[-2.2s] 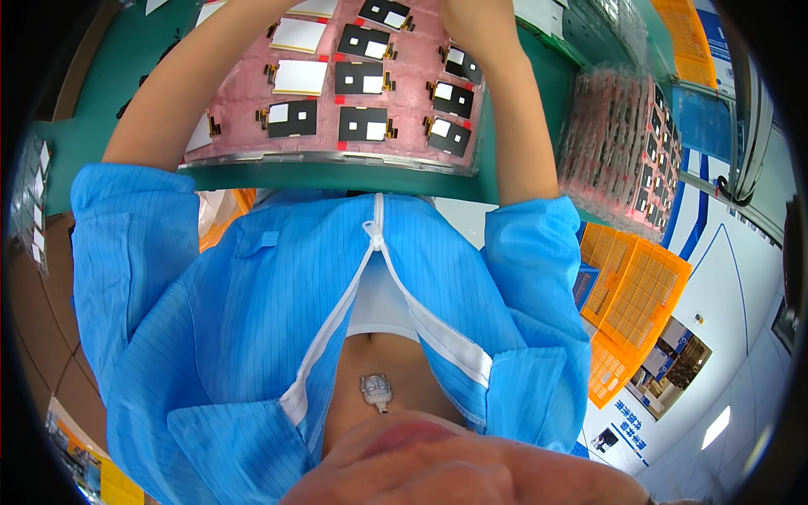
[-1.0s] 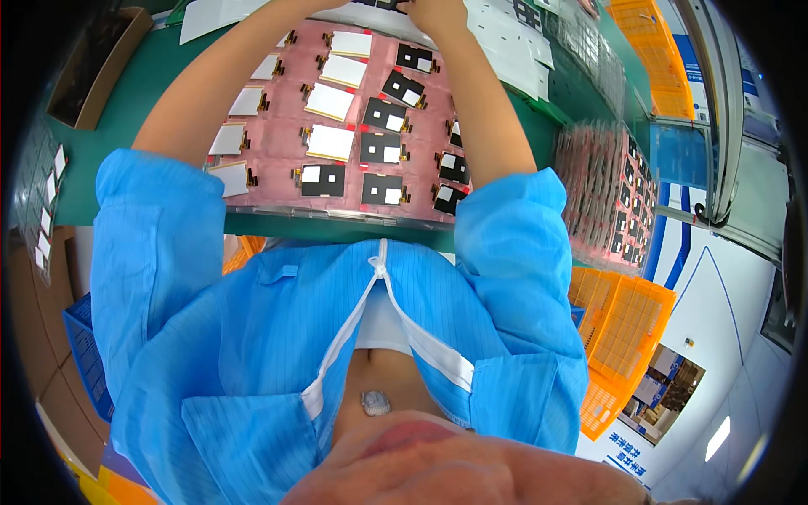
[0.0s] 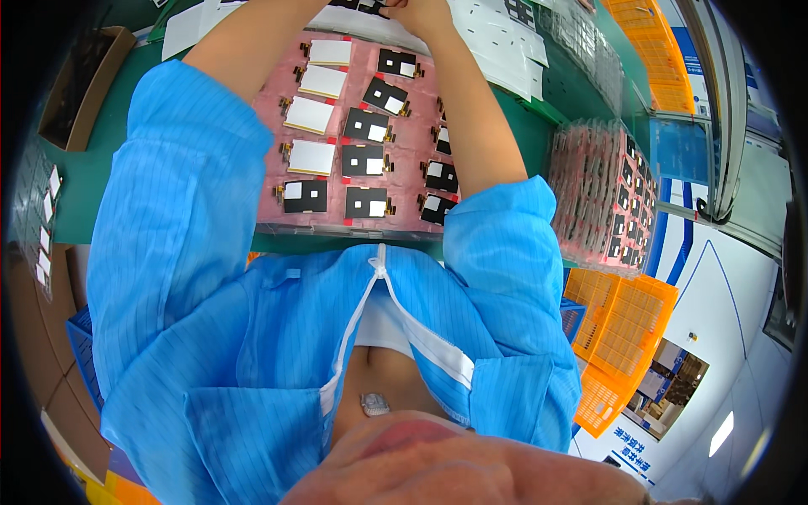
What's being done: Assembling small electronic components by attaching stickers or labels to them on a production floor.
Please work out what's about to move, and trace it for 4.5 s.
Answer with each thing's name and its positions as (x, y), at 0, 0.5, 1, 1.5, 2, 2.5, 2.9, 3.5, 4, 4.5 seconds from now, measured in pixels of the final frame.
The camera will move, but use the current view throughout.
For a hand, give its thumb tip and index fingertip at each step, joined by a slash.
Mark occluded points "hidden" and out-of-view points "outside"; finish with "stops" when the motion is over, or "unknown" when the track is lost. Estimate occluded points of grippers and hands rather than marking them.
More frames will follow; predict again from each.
black sticker with square cutouts: hidden (395, 51) (342, 134) (312, 149) stops
left hand: outside outside (299, 168)/(305, 137) (296, 172)/(304, 134) (283, 177)/(290, 132) (309, 180)/(315, 131) (299, 179)/(303, 134) (279, 176)/(281, 136) (303, 181)/(308, 133) (278, 177)/(284, 134)
right hand: (382, 14)/(392, 8) (411, 48)/(416, 54) (363, 129)/(370, 128) (327, 141)/(335, 136) stops

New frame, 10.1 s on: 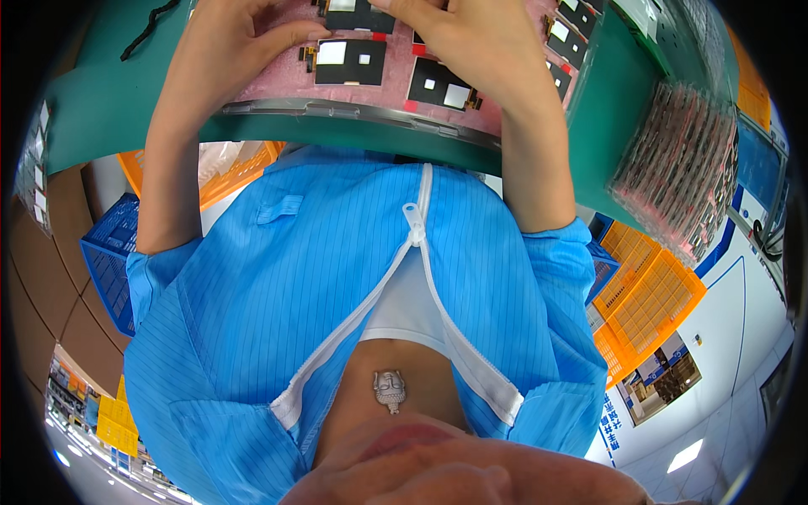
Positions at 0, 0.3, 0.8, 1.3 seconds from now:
left hand: (313, 29)/(302, 7) (316, 42)/outside (317, 26)/(305, 4) (300, 38)/outside

